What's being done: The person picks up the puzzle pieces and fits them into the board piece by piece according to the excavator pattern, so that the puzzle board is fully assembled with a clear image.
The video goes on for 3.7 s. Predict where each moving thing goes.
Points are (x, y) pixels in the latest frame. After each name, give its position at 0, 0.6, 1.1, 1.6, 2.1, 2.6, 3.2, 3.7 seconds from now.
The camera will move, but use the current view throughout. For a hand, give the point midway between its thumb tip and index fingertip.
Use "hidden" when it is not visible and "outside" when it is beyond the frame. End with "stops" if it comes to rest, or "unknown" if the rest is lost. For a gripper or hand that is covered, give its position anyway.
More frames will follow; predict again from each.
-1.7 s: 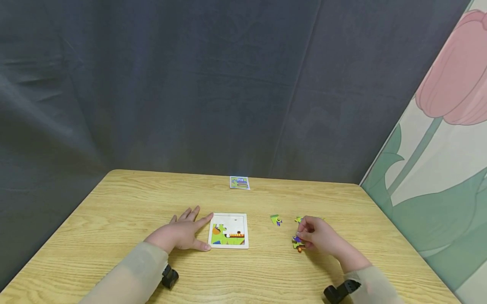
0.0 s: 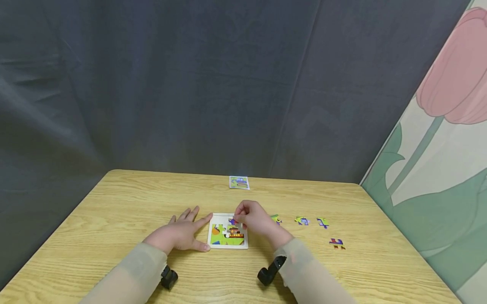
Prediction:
right hand: (240, 217) (235, 218) (234, 222) (234, 225) (233, 227) (233, 227) (236, 223) unknown

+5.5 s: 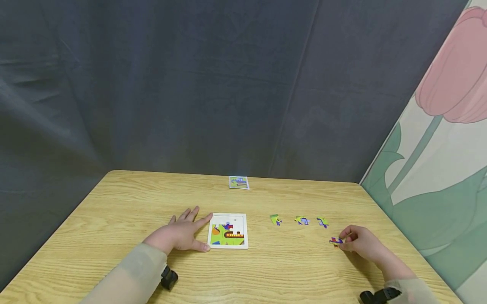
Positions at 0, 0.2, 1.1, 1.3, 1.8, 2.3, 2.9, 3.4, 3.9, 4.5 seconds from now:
red and blue puzzle piece: (336, 241) (337, 241) (319, 240) (313, 238) (289, 232) (264, 227) (242, 226) (237, 227) stops
right hand: (346, 243) (346, 243) (328, 239) (322, 236) (297, 228) (274, 223) (252, 221) (247, 222) stops

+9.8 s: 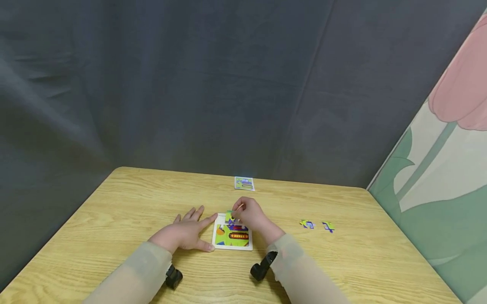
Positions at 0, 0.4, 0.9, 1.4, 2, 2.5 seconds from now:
right hand: (238, 212) (232, 212) (229, 214) (229, 218) stops

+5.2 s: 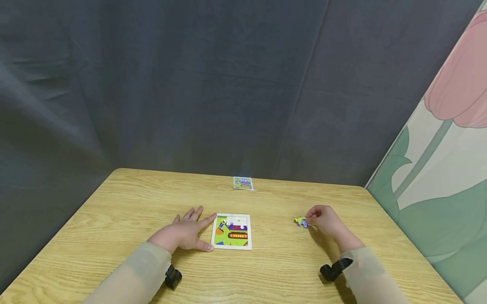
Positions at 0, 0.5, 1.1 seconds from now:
blue cab window puzzle piece: (301, 222) (289, 219) hidden
right hand: (312, 220) (300, 217) unknown

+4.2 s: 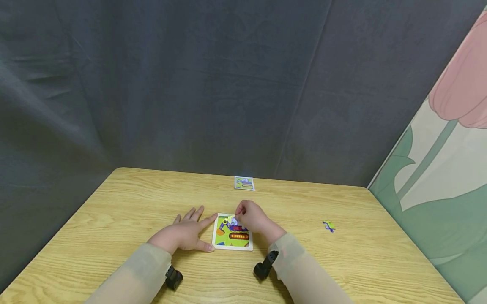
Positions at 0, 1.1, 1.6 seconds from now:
right hand: (241, 216) (240, 219) (252, 209)

